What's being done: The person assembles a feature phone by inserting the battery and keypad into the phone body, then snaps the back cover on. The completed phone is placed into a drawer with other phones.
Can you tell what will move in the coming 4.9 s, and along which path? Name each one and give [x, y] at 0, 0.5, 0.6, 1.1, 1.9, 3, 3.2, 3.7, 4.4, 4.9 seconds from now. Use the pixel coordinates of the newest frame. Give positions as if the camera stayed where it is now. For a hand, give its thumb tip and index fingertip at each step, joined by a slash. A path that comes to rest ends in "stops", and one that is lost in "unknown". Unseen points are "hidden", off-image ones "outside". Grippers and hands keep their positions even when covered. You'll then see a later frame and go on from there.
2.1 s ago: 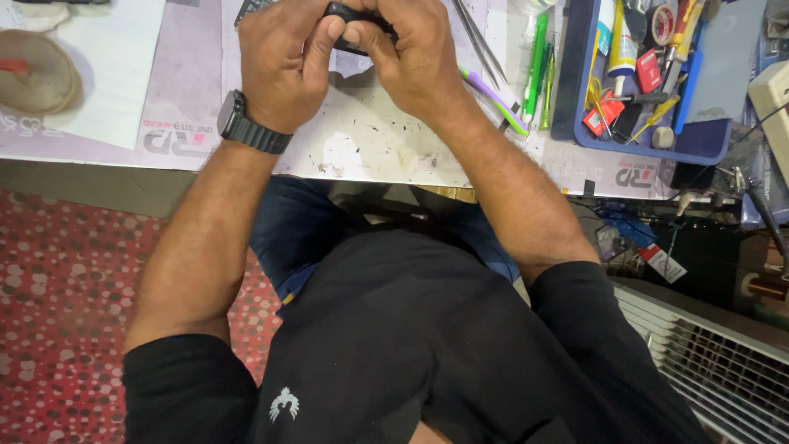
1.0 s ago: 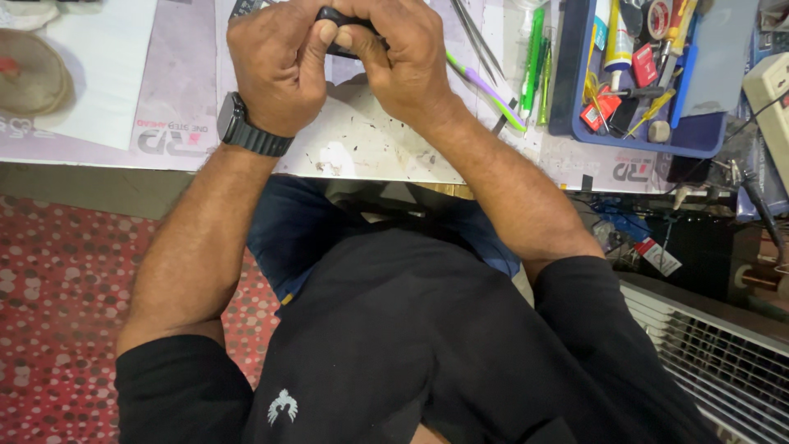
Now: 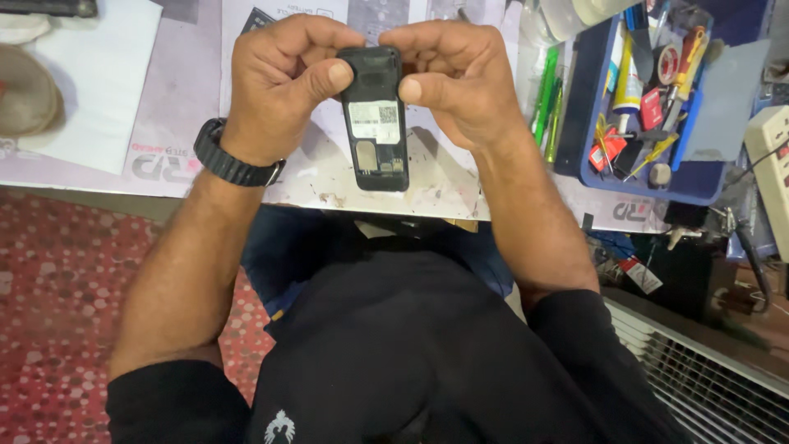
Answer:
black feature phone: [375, 118] [376, 126] [378, 123] [387, 97] [390, 102] [378, 84] [374, 93] [377, 96] [337, 47] [359, 43]
left hand: [347, 68]/[352, 53] [348, 81]/[363, 58] [348, 76]/[359, 55] [355, 82]/[356, 33] [351, 73]/[361, 29] [357, 86]/[357, 44] [359, 81]/[364, 55] [350, 74]/[358, 49] [284, 11]/[299, 3] [330, 74]/outside
right hand: [405, 92]/[390, 39] [404, 104]/[390, 55] [401, 110]/[391, 50] [408, 72]/[404, 15] [398, 98]/[401, 27] [394, 64]/[387, 37] [387, 80]/[382, 52] [395, 83]/[383, 56] [391, 90]/[384, 28] [424, 51]/[397, 23]

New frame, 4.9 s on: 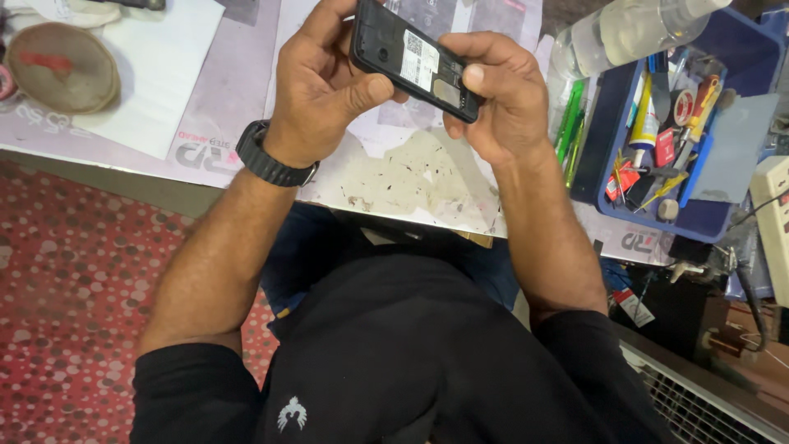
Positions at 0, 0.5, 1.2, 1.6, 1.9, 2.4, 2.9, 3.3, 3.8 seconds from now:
black feature phone: [417, 60] [415, 51] [406, 62] [423, 85] [430, 83] [437, 85] [436, 85] [434, 85] [416, 37]
left hand: [391, 87]/[379, 2] [377, 74]/outside [390, 62]/[386, 30] [425, 90]/[417, 52] [431, 83]/[433, 49] [440, 77]/[436, 55] [438, 78]/[432, 57] [440, 76]/[434, 58] [379, 7]/outside
right hand: [473, 75]/[451, 46] [463, 73]/[454, 35] [426, 94]/[428, 54] [425, 88]/[438, 49] [432, 84]/[444, 55] [433, 81]/[444, 61] [432, 78]/[444, 62] [433, 79]/[444, 63] [426, 85]/[412, 16]

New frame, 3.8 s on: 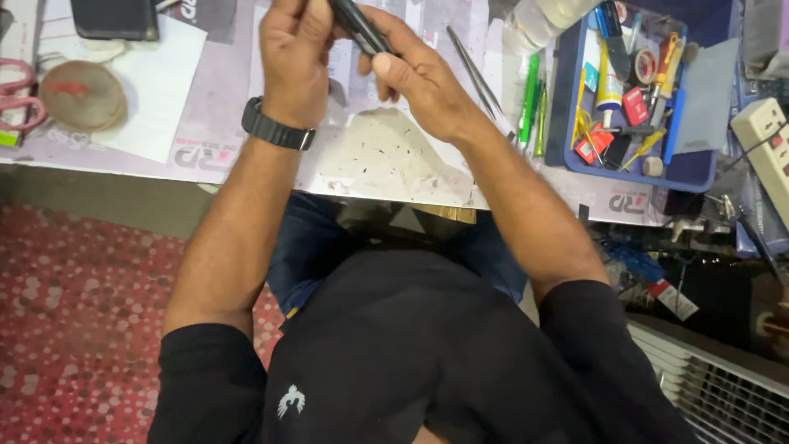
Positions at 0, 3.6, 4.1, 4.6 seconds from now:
black feature phone: [360, 27] hidden hidden [323, 69]
right hand: [373, 66]/[355, 10] [381, 44]/[383, 48] unknown

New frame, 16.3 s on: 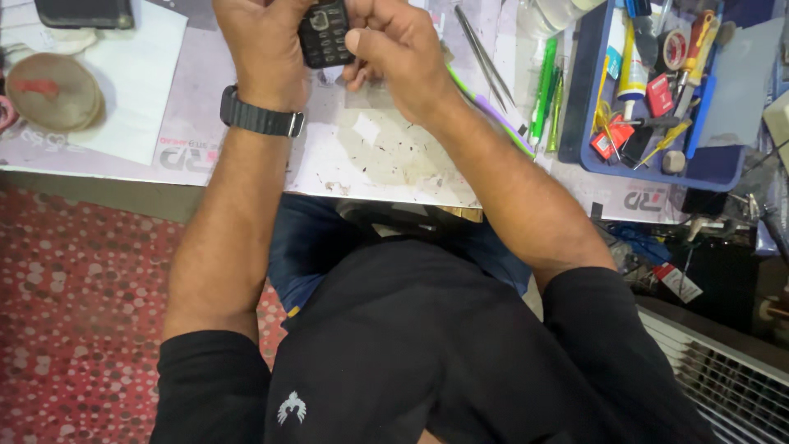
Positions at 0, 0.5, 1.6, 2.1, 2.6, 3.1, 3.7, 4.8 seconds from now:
black feature phone: [325, 27] [347, 24] [357, 25] [356, 10] [356, 12] [356, 16] [355, 18] outside
right hand: [356, 32]/[344, 29] [372, 25]/[378, 33] [378, 19]/[397, 29] [379, 14]/[388, 22] [380, 18]/[396, 28] [379, 17]/[393, 30] [379, 18]/[395, 28] [377, 10]/[382, 14]

